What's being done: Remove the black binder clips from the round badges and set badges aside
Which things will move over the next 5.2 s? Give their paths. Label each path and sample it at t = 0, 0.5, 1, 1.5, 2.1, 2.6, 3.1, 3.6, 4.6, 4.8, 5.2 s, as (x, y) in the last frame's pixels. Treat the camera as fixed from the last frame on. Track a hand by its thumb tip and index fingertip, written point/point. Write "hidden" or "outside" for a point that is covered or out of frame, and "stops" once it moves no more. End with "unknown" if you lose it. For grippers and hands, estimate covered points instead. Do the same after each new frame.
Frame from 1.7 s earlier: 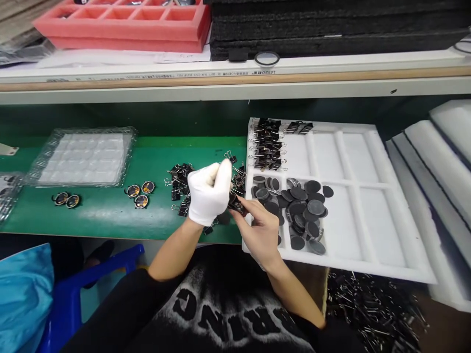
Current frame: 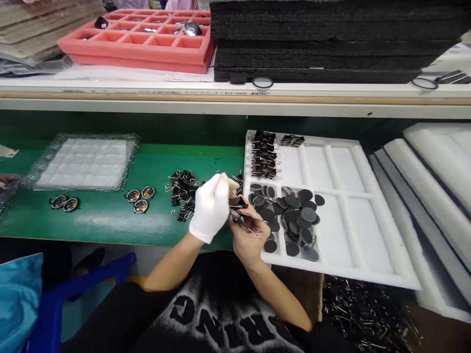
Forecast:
round badge with black disc cover: (239, 215) (240, 216) (234, 207) (236, 205) (257, 193) (298, 142) (290, 148) stops
round gold-faced badge: (148, 192) (148, 192) (148, 192) (148, 192) (148, 192) (148, 192) (148, 192) (144, 198) (167, 185) (214, 215) (231, 221)
black round disc: hidden hidden hidden hidden hidden hidden hidden (313, 202) (252, 210) (227, 214) (234, 220)
black binder clip: (249, 225) (259, 224) (252, 214) (252, 213) hidden hidden hidden hidden hidden hidden hidden
black binder clip: (235, 201) (225, 203) (224, 201) (229, 199) (251, 195) hidden hidden hidden hidden hidden hidden
left hand: (243, 173)/(257, 187) (235, 156)/(244, 188) (224, 160)/(238, 188) (227, 162)/(244, 184) (261, 203)/(269, 179) (248, 210)/(256, 198) (211, 199)/(218, 188) (176, 197)/(171, 186) (198, 191)/(191, 179) (242, 221)/(239, 205) (250, 226)/(250, 210)
right hand: (248, 216)/(255, 211) (255, 218)/(266, 214) (251, 205)/(262, 204) (249, 206)/(263, 203) (280, 198)/(275, 194) (314, 146)/(312, 143) (313, 152)/(317, 147) (315, 201)/(311, 194) (271, 209)/(272, 201) (255, 220)/(248, 221) (251, 224)/(250, 205)

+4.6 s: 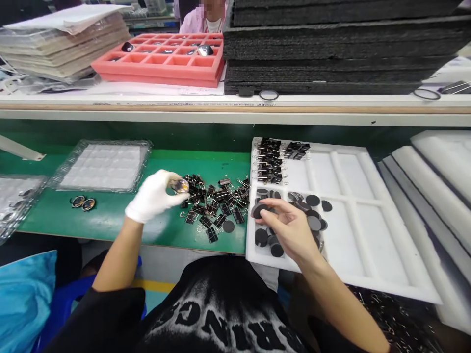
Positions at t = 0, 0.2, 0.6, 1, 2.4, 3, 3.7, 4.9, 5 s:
round gold-faced badge: (181, 185) (224, 215) (240, 220) (259, 212) (245, 204) (243, 202) (248, 206) (241, 208) (243, 208)
black round disc: (260, 211) (236, 214) (242, 221) (258, 212) (246, 204) (243, 202) (246, 206) hidden hidden
black binder clip: hidden hidden hidden (226, 178) (234, 197) (235, 196) (246, 196) hidden hidden
left hand: (208, 192)/(202, 181) (249, 222)/(247, 207) (257, 227)/(258, 212) (250, 170)/(244, 174) (235, 166)/(241, 187) (237, 170)/(245, 189) (253, 184)/(243, 195) unknown
right hand: (279, 210)/(279, 203) (263, 220)/(257, 220) (259, 225)/(258, 207) (276, 210)/(277, 206) (258, 206)/(268, 206) (255, 205)/(263, 206) (270, 211)/(262, 206) (254, 214)/(253, 201) (255, 212)/(253, 200)

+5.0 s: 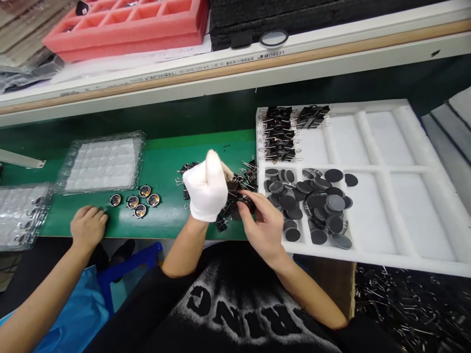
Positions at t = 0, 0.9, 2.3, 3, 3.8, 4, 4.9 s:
round gold-faced badge: (245, 201) (241, 196) (272, 194) (308, 126) (311, 129) stops
round gold-faced badge: (154, 199) (154, 199) (154, 199) (154, 199) (154, 199) (148, 210) (241, 200)
black round disc: (351, 179) (351, 179) (351, 179) (351, 179) (347, 187) (346, 189) (277, 196)
black binder clip: hidden (234, 188) (254, 195) hidden hidden hidden hidden
right hand: (260, 202)/(256, 189) (256, 198)/(257, 179) (284, 195)/(282, 191) (327, 130)/(330, 126) unknown

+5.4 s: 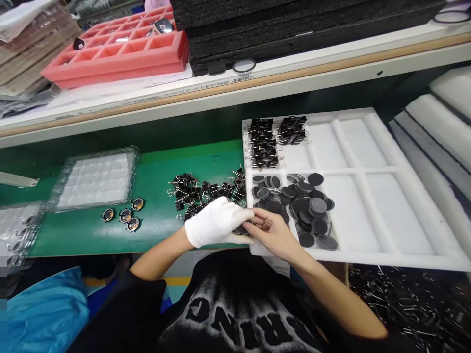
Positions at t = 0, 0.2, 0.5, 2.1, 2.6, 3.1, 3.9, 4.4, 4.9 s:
round gold-faced badge: (247, 225) (254, 212) (249, 205) (230, 216) (225, 206) (226, 206) (246, 201) (232, 205) (232, 200)
black round disc: (249, 223) (254, 210) (248, 203) (231, 214) (226, 205) (226, 205) (246, 201) (231, 205) hidden
black binder clip: hidden hidden (214, 181) (204, 201) (214, 202) (220, 205) (257, 194) (246, 197) (247, 196)
black binder clip: hidden hidden hidden hidden hidden hidden (223, 170) (217, 183) (217, 182)
left hand: (272, 235)/(269, 216) (250, 189)/(246, 180) (237, 182)/(233, 185) (199, 166)/(228, 190) (205, 168)/(230, 190) (212, 171)/(234, 194) (235, 164)/(231, 173) (234, 175)/(232, 184) (257, 198)/(264, 184)
right hand: (263, 223)/(259, 210) (274, 205)/(271, 205) (270, 201)/(269, 201) (254, 218)/(247, 209) (247, 211)/(250, 191) (247, 211)/(244, 195) (270, 197)/(271, 192) (272, 191)/(266, 193) (283, 187)/(270, 185)

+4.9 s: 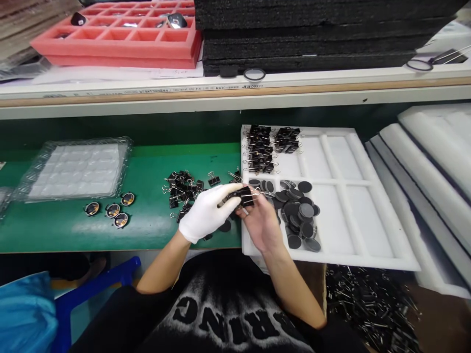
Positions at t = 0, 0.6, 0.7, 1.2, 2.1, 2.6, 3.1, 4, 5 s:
round gold-faced badge: (235, 198) (235, 203) (234, 203) (232, 203) (213, 201) (174, 161) (192, 170) (202, 164) (281, 145)
black round disc: hidden hidden hidden hidden hidden (173, 161) (190, 168) hidden hidden
black binder clip: (247, 196) (244, 203) (244, 203) (242, 205) (216, 175) (207, 164) hidden hidden hidden
left hand: (257, 198)/(264, 185) (256, 201)/(262, 193) (255, 198)/(260, 193) (252, 197)/(257, 197) (239, 204)/(236, 181) (195, 153)/(189, 146) (206, 167)/(204, 156) (214, 163)/(221, 157) (250, 165)/(251, 156)
right hand: (283, 189)/(270, 186) (275, 182)/(277, 206) (274, 182)/(276, 205) (272, 184)/(274, 207) (239, 175)/(238, 177) (229, 154)/(231, 164) (219, 136)/(225, 137) (225, 140)/(225, 138) (301, 153)/(298, 147)

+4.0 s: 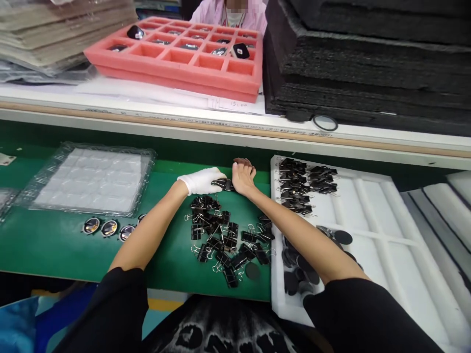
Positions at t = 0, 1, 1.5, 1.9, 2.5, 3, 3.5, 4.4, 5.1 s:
round gold-faced badge: (225, 184) (321, 183) (330, 200) stops
round gold-faced badge: (142, 219) (142, 219) (142, 219) (142, 219) (165, 231) (186, 196) (209, 179) (216, 191) (217, 192)
black round disc: (252, 271) (252, 271) (252, 271) (252, 271) (252, 271) hidden hidden (223, 195) (217, 190)
left hand: (241, 188)/(247, 180) (299, 210)/(293, 193) (250, 223)/(251, 212) (160, 227)/(152, 216) (195, 226)/(185, 215) (214, 196)/(202, 191) (234, 185)/(233, 173) (241, 195)/(238, 184) (242, 195)/(238, 180)
right hand: (255, 164)/(253, 160) (349, 199)/(343, 190) (356, 198)/(354, 190) (285, 210)/(282, 205) (274, 190)/(274, 189) (279, 276)/(269, 267) (283, 278)/(276, 273) (241, 193)/(244, 188) (248, 181)/(255, 181)

